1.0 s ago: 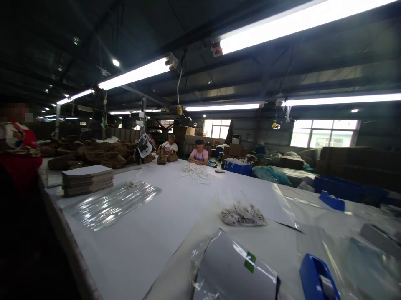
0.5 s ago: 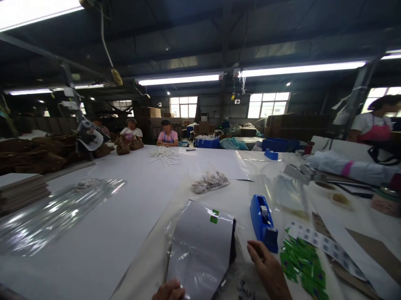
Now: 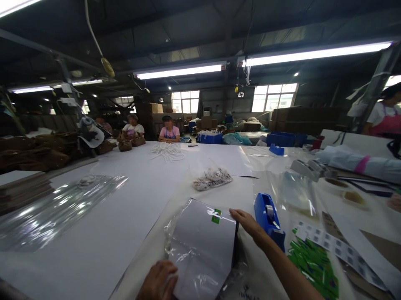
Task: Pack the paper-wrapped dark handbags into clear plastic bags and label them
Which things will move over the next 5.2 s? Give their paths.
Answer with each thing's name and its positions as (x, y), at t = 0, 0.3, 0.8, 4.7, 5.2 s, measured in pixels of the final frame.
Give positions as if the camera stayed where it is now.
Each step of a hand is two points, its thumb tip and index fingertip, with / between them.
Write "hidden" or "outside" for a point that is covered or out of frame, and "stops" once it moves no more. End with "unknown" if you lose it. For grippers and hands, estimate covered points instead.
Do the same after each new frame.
paper-wrapped dark handbag in clear plastic bag: (204, 248) (202, 250) (206, 226) (208, 235) (209, 236)
left hand: (174, 276)/(175, 271) (174, 217)/(168, 213) (186, 192)/(184, 188) (192, 251)/(200, 238) (192, 248)/(198, 237)
right hand: (231, 207)/(229, 214) (246, 212)/(248, 223) (240, 199)/(236, 204) (313, 234)/(310, 232) (279, 221)/(276, 228)

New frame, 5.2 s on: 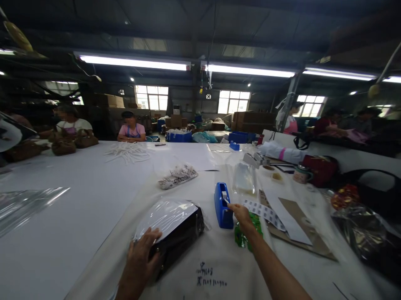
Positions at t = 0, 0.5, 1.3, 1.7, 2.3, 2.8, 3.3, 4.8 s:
left hand: (153, 249)/(160, 236) (155, 251)/(162, 237) (152, 260)/(163, 238) (159, 256)/(164, 237) (166, 241)/(165, 229) (196, 218)/(203, 208) (195, 216)/(201, 209) (195, 219)/(201, 209)
right hand: (229, 203)/(228, 209) (222, 231)/(223, 237) (172, 247)/(175, 249) (182, 234)/(184, 237) (193, 247)/(188, 242) (210, 223)/(210, 224) (195, 231)/(192, 233) (219, 226)/(224, 232)

